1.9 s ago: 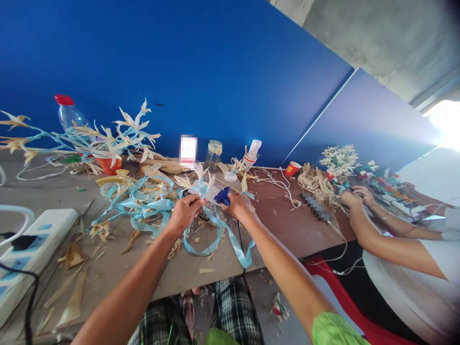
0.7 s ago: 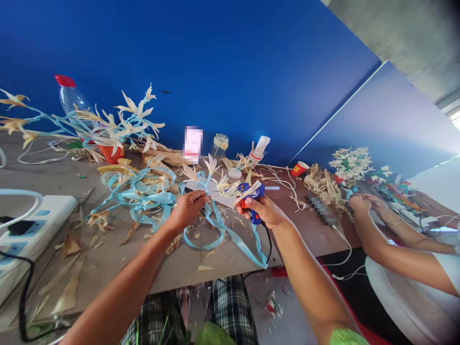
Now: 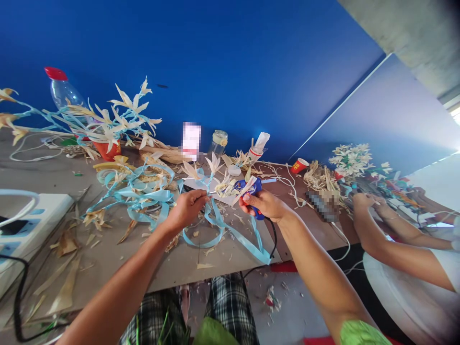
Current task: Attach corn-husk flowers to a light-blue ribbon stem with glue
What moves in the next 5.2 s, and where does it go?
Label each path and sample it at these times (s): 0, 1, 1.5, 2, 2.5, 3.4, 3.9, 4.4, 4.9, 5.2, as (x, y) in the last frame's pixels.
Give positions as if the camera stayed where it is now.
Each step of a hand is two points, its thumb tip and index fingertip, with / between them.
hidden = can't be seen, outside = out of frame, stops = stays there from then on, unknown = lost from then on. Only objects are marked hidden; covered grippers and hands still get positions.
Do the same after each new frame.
blue hot glue gun: (251, 192) (252, 190) (251, 191) (267, 186) (234, 186) (233, 187) (234, 186) (245, 185) (254, 192) (256, 190)
left hand: (207, 198)/(202, 207) (207, 198)/(204, 206) (207, 198)/(205, 206) (207, 196)/(204, 200) (202, 195)/(194, 204) (211, 195)/(203, 191) (212, 198)/(204, 195) (206, 190)/(203, 188) (207, 190)/(201, 188) (203, 186)/(200, 185)
right hand: (242, 196)/(243, 206) (246, 195)/(246, 207) (240, 197)/(246, 207) (252, 187)/(253, 195) (230, 188)/(236, 190) (229, 190)/(233, 190) (229, 188)/(233, 189) (238, 183)/(234, 188) (255, 196)/(240, 203) (257, 194)/(241, 200)

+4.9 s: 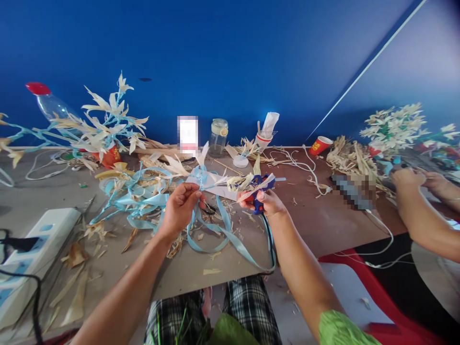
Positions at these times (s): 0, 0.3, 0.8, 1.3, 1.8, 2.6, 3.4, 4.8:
corn-husk flower sprig with light-blue ribbon stem: (201, 179) (200, 178) (209, 190) (208, 190) (209, 192) (209, 192) (209, 192) (204, 187)
left hand: (202, 192)/(197, 190) (197, 188)/(196, 187) (204, 200)/(204, 200) (203, 201)/(201, 200) (203, 199)/(202, 199) (205, 198)/(202, 200) (204, 198)/(198, 204) (202, 196)/(197, 192)
right hand: (259, 195)/(244, 203) (261, 192)/(245, 199) (256, 194)/(242, 201) (258, 195)/(244, 203) (253, 202)/(239, 204) (245, 209)/(238, 210) (240, 206)/(242, 211) unknown

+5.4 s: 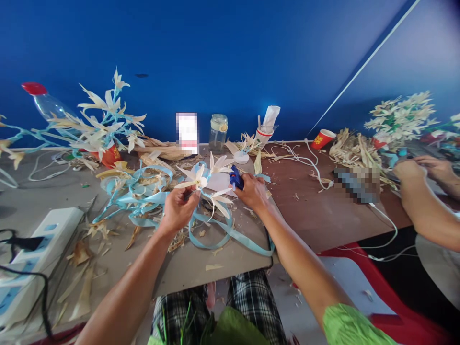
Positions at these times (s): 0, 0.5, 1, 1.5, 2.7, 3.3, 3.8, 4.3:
blue hot glue gun: (236, 178) (229, 184) (247, 194) stops
corn-husk flower sprig with light-blue ribbon stem: (205, 184) (203, 186) (200, 181) (198, 181) (211, 181) (213, 177) stops
left hand: (200, 193)/(199, 193) (201, 193)/(198, 193) (199, 190)/(192, 192) (197, 190)/(191, 192) (204, 189)/(204, 192) (205, 195)/(206, 189) (207, 193)/(203, 194) (212, 201)/(206, 198)
right hand: (232, 185)/(239, 182) (228, 194)/(234, 188) (231, 184)/(229, 180) (196, 198)/(196, 185) (212, 186)/(213, 186) (214, 183)/(216, 185) (215, 180)/(216, 182) (214, 183)/(216, 188)

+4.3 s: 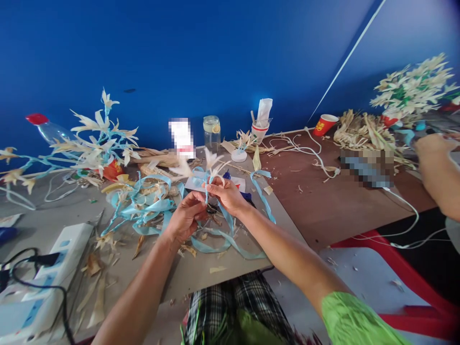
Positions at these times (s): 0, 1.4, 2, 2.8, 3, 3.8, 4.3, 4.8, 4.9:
corn-husk flower sprig with light-blue ribbon stem: (207, 182) (207, 183) (205, 183) (200, 181) (201, 182) (195, 183) (185, 184) (192, 185) (192, 185)
left hand: (208, 206)/(202, 202) (207, 201)/(204, 199) (206, 202)/(202, 202) (200, 197)/(198, 196) (201, 197)/(199, 196) (199, 196)/(196, 195) (191, 192)/(188, 193) (194, 195)/(190, 196) (193, 195)/(191, 196)
right hand: (207, 187)/(211, 192) (206, 191)/(210, 186) (206, 192)/(208, 187) (210, 185)/(204, 181) (210, 184)/(207, 183) (207, 188)/(208, 172) (195, 200)/(194, 191) (198, 196)/(199, 202) (198, 195)/(199, 203)

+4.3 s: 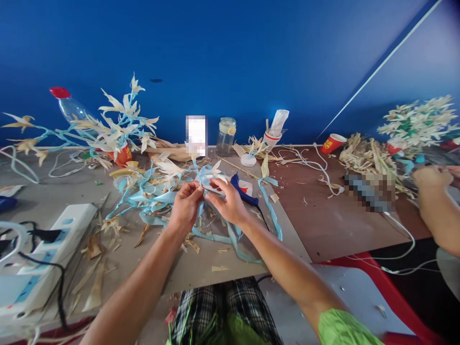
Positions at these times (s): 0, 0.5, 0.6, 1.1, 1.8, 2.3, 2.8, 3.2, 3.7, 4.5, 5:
corn-husk flower sprig with light-blue ribbon stem: (200, 178) (206, 180) (206, 180) (206, 182) (212, 185) (212, 182) (207, 182) (209, 184) (210, 185) (213, 183) (205, 180)
right hand: (207, 196)/(207, 186) (210, 192)/(210, 198) (210, 191)/(210, 199) (213, 195)/(212, 196) (216, 185)/(212, 197) (216, 190)/(212, 190) (224, 189)/(215, 190) (222, 184)/(223, 188) (218, 192)/(225, 195) (215, 196)/(214, 195) (209, 197)/(209, 201)

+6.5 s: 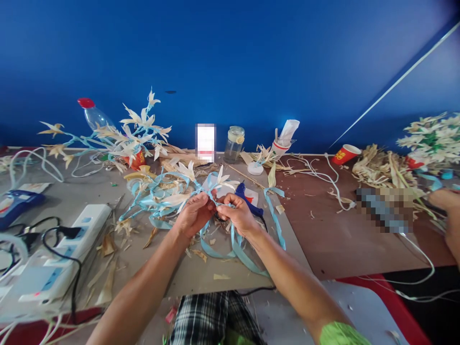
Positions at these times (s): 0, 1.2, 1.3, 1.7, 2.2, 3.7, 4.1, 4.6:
right hand: (218, 208)/(229, 208) (223, 208)/(226, 214) (223, 209)/(226, 214) (223, 209)/(227, 214) (223, 208)/(227, 215) (221, 212)/(224, 215) (222, 196)/(218, 204) (220, 199)/(216, 199)

